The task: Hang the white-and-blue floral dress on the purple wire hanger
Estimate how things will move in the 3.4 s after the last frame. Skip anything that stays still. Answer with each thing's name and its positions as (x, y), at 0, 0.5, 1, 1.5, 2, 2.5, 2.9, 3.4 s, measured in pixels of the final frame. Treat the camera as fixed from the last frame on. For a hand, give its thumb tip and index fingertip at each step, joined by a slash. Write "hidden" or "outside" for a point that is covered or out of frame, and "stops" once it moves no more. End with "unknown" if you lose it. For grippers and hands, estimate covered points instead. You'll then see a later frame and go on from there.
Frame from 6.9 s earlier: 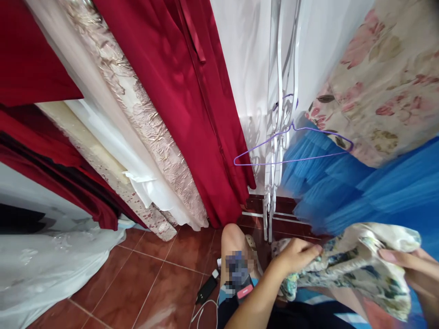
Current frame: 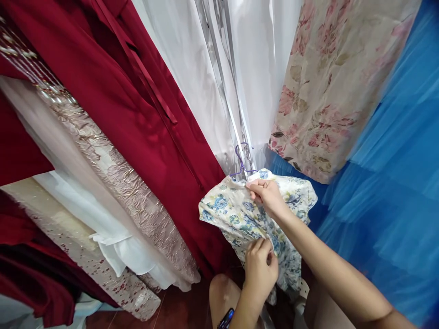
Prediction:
white-and-blue floral dress: (259, 224) (261, 232) (255, 210) (267, 225) (280, 274) (284, 236) (266, 232) (257, 211)
left hand: (269, 255)/(274, 257) (242, 193)/(244, 185) (208, 178)/(211, 180) (219, 209)/(223, 211) (279, 230)/(281, 232) (262, 228)/(266, 226) (241, 224)/(238, 227) (205, 187)/(209, 189)
right hand: (246, 185)/(252, 194) (249, 190)/(253, 197) (256, 209)/(261, 215) (264, 235)/(272, 243) (276, 256)/(269, 255) (279, 179)/(281, 181) (266, 177)/(265, 181) (267, 179)/(266, 181)

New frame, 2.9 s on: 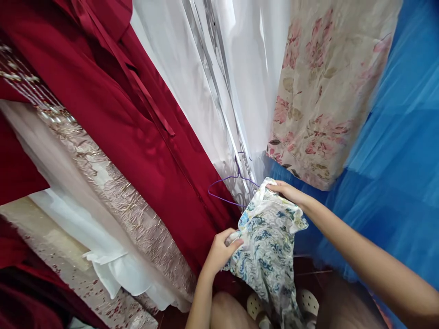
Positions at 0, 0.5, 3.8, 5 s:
white-and-blue floral dress: (268, 245) (257, 222) (258, 233) (264, 228)
left hand: (241, 237)/(238, 240) (204, 198)/(207, 199) (239, 267)/(231, 251) (279, 250)/(282, 245)
right hand: (265, 186)/(264, 190) (266, 188)/(265, 191) (273, 257)/(283, 268) (263, 189)/(267, 196)

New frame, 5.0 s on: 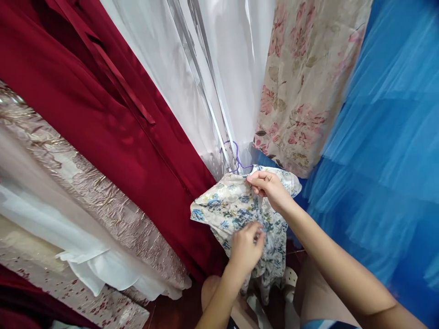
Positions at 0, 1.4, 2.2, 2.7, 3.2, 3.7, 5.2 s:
white-and-blue floral dress: (248, 215) (272, 221) (285, 265) (262, 237) (244, 216) (240, 219) (245, 232)
purple wire hanger: (240, 166) (240, 166) (240, 166) (240, 166) (240, 166) (244, 177) (246, 181)
left hand: (262, 234)/(265, 230) (245, 211)/(249, 214) (273, 251)/(278, 259) (203, 222)/(206, 221) (208, 183)/(211, 188) (200, 188)/(202, 191) (217, 183)/(216, 179)
right hand: (247, 178)/(251, 185) (285, 227)/(291, 236) (280, 231)/(278, 237) (277, 202)/(269, 196) (264, 197)/(260, 199) (263, 200)/(261, 204) (279, 207)/(270, 191)

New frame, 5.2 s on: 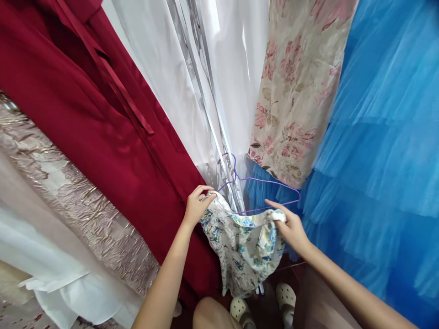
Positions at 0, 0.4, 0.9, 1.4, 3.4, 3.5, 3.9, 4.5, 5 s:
white-and-blue floral dress: (244, 245) (261, 231) (261, 232) (250, 233) hidden hidden (235, 250) (234, 244) (238, 238)
purple wire hanger: (246, 192) (245, 183) (240, 184) (238, 183) hidden hidden (225, 192) stops
left hand: (215, 194)/(214, 190) (213, 195)/(213, 193) (206, 199)/(209, 199) (190, 210)/(190, 208) unknown
right hand: (277, 218)/(267, 202) (286, 189)/(289, 195) unknown

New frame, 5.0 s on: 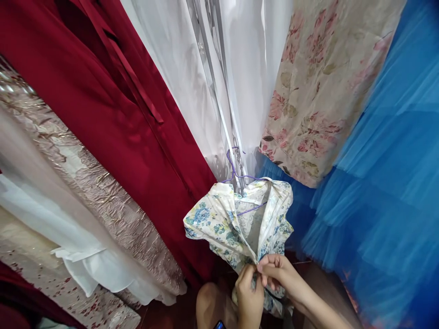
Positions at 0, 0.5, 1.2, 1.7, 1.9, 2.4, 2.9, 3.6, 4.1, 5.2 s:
white-and-blue floral dress: (244, 233) (244, 235) (246, 232) (256, 222) (262, 234) (278, 257) (304, 261) (260, 236) (251, 220) (253, 229)
left hand: (257, 273)/(262, 275) (256, 270)/(261, 278) (228, 190)/(230, 190) (194, 211)/(196, 216) (215, 222)/(216, 223) (270, 230)/(273, 233) (268, 276)/(262, 262) (204, 230)/(202, 230) (198, 194)/(201, 196) (202, 193)/(202, 187)
right hand: (257, 266)/(260, 275) (240, 191)/(241, 195) (244, 203)/(246, 208) (244, 230)/(248, 235) (264, 232)/(264, 237) (268, 265)/(262, 248) (299, 215)/(298, 219) (261, 186)/(260, 191) (257, 189)/(252, 190) (288, 189)/(287, 199)

